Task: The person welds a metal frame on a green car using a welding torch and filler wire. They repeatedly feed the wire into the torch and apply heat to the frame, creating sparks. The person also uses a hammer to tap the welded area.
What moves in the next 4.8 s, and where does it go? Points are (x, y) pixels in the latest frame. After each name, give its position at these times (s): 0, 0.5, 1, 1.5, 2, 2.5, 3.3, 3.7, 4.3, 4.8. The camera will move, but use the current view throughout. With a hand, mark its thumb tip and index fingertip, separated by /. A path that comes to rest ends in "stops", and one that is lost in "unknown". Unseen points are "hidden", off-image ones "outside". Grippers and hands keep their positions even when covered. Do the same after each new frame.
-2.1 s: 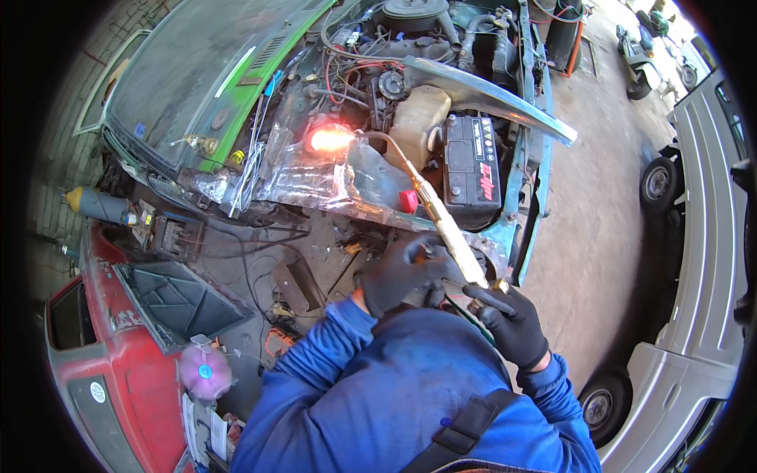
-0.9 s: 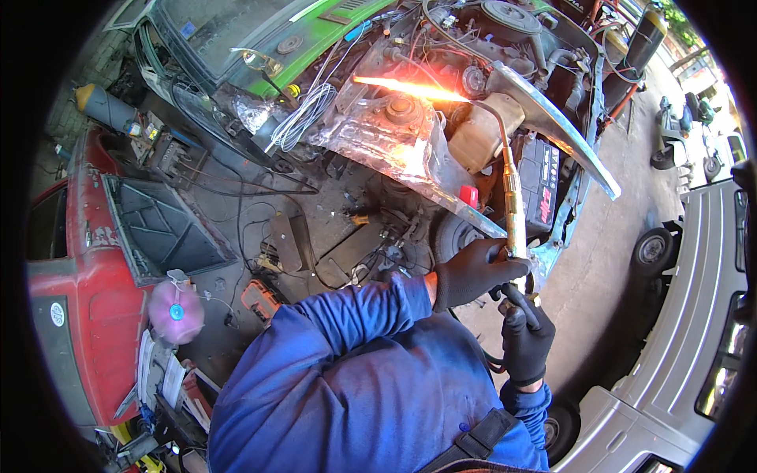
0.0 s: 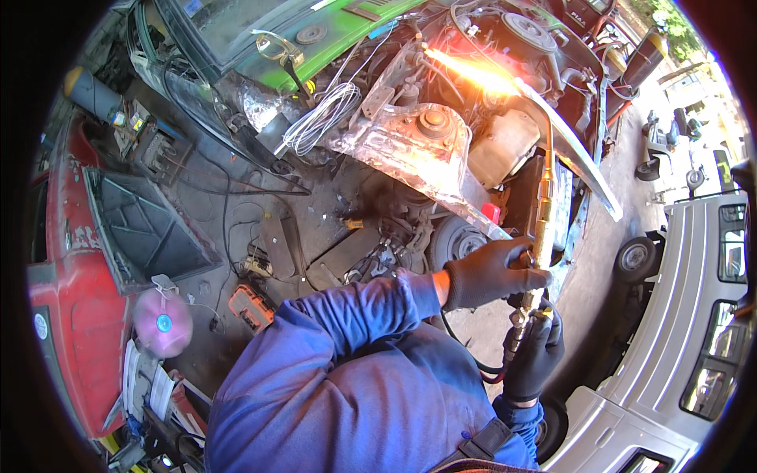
brass welding torch: (543, 231) (590, 261) (576, 266) (582, 257) (597, 244) (580, 231) (583, 241) (600, 266) (620, 322) (617, 342)
amber-framed glasses: (278, 47) (278, 47) (278, 47) (278, 47) (278, 47) (278, 47) (263, 45) (261, 1) (617, 401) (600, 459)
small orange lighter: (524, 258) (374, 31) (328, 28) stops
left hand: (544, 276)/(542, 263) (371, 39)/(371, 28) (330, 24)/(314, 14) (355, 24)/(344, 18) (264, 82)/(259, 77) (244, 53)/(249, 39) (229, 22)/(229, 23) outside (628, 399)/(638, 363) outside
right hand: (547, 316)/(536, 302) (581, 328)/(571, 309) (563, 328)/(558, 313) (560, 331)/(557, 318) (585, 322)/(573, 303) (568, 311)/(564, 293) (569, 321)/(562, 304) (582, 336)/(575, 320) (598, 374)/(594, 360) (595, 389)/(591, 375)

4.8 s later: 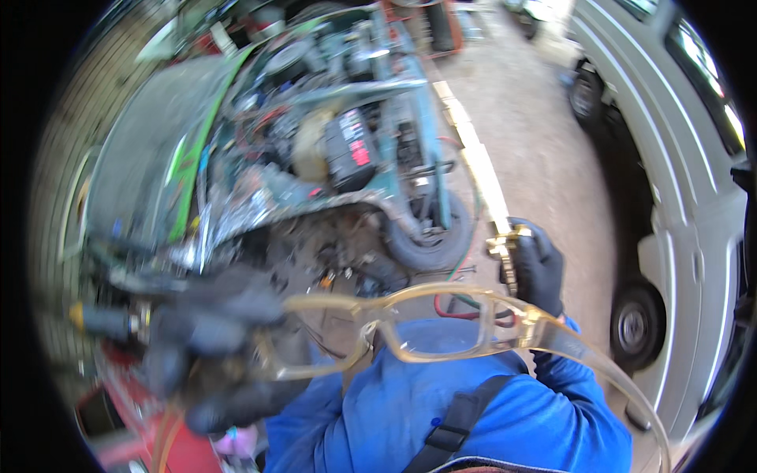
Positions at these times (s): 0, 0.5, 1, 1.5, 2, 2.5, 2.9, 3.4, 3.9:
brass welding torch: (481, 168) (499, 193) (486, 188) (450, 149) (367, 134) (365, 146) (375, 153) (409, 146) (450, 141)
coil of silver filler wire: (205, 231) (205, 231) (205, 231) (205, 231) (205, 231) (205, 231) (206, 229) (173, 194) (260, 253)
amber-framed glasses: (378, 328) (496, 451) hidden hidden hidden hidden hidden hidden hidden
left hand: (201, 433)/(164, 336) (214, 459)/(161, 389) (201, 455)/(161, 386) (158, 368)/(143, 328) (203, 232)/(195, 228) (209, 219)/(199, 210) (204, 215)/(201, 215) (166, 205)/(166, 208) (225, 245)/(224, 237)
right hand: (520, 235)/(507, 226) (532, 257)/(520, 243) (525, 251)/(513, 236) (498, 201)/(482, 195) (395, 173)/(396, 172) (371, 186)/(388, 186) (375, 191)/(394, 190) (424, 180)/(433, 185) (492, 155)/(484, 166)

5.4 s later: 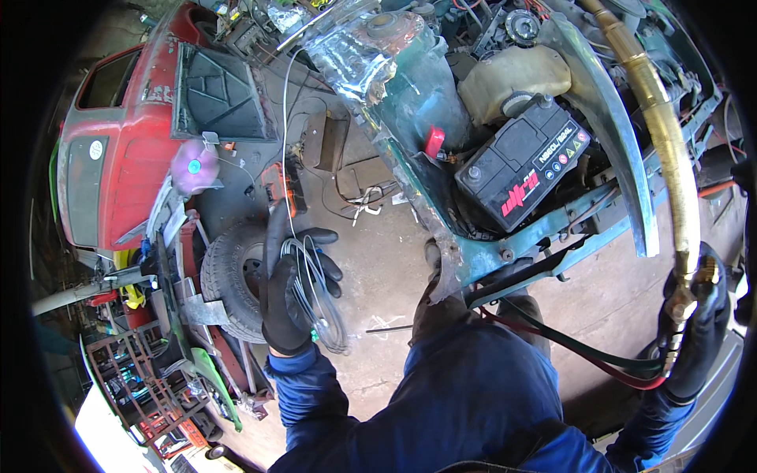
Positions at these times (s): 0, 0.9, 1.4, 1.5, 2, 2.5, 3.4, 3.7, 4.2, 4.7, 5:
brass welding torch: (673, 160) (568, 96) (538, 112) (528, 119) (511, 125) (500, 124) (507, 125) (515, 113) (510, 116) (505, 127) (509, 131)
coil of silver filler wire: (312, 292) (379, 267) (383, 261) (381, 261) (381, 258) (365, 278) (459, 202) (342, 205) (367, 271) (376, 253) (375, 256)
left hand: (286, 257)/(288, 212) (395, 256)/(364, 211) (398, 246)/(369, 199) (398, 245)/(367, 199) (398, 240)/(369, 192) (383, 248)/(359, 205) (498, 211)/(480, 161) (387, 214)/(343, 180) (379, 249)/(352, 210) (391, 236)/(363, 191) (389, 237)/(360, 193)
right hand: (705, 285)/(692, 255) (645, 152)/(621, 145) (615, 150)/(594, 156) (606, 151)/(588, 159) (589, 157)/(573, 163) (577, 162)/(560, 158) (556, 173)/(535, 175) (566, 163)/(547, 168) (582, 165)/(561, 162) stops

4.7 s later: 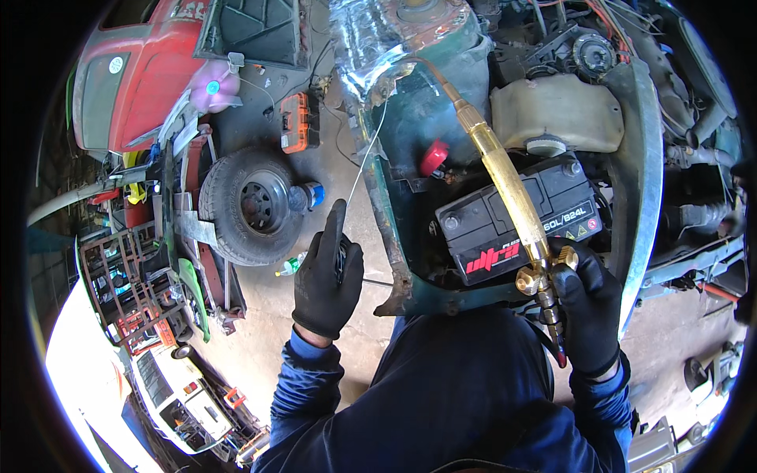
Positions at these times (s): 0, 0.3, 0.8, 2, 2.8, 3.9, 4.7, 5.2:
left hand: (354, 252)/(336, 203) (353, 250)/(335, 202) (351, 243)/(335, 195) (351, 235)/(337, 187) stops

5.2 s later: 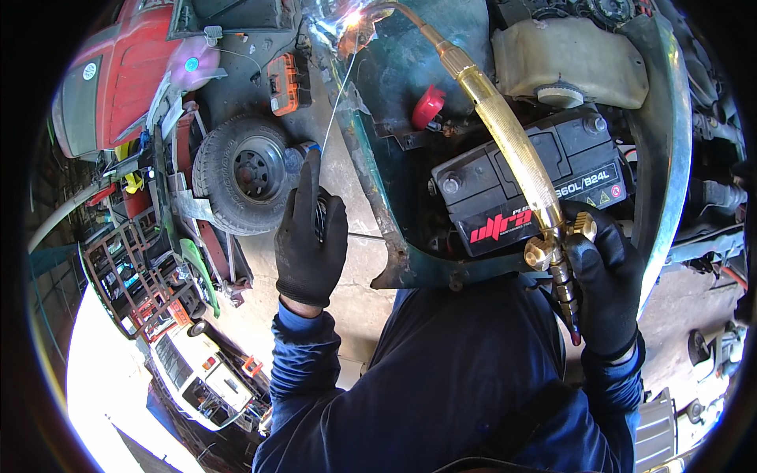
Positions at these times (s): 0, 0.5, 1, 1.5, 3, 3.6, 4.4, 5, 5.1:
brass welding torch: (511, 140) (511, 140) (511, 140) (511, 141) (511, 141) (514, 140) (537, 140) (518, 136) (518, 137)
coil of silver filler wire: (321, 218) (320, 218) (319, 218) (319, 218) (318, 218) (319, 221) (318, 233) (307, 226) (307, 226)
left hand: (334, 200)/(311, 151) (333, 201)/(309, 151) (333, 202)/(309, 151) (333, 201)/(309, 151) (333, 201)/(309, 153) (334, 205)/(308, 156) (324, 215)/(309, 165) stops
right hand: (578, 241)/(566, 211) (576, 240)/(565, 211) (575, 241)/(565, 214) (576, 239)/(566, 211) (576, 240)/(564, 213) (581, 246)/(569, 216) (602, 250)/(586, 219) (585, 231)/(571, 208) (585, 231)/(570, 208)

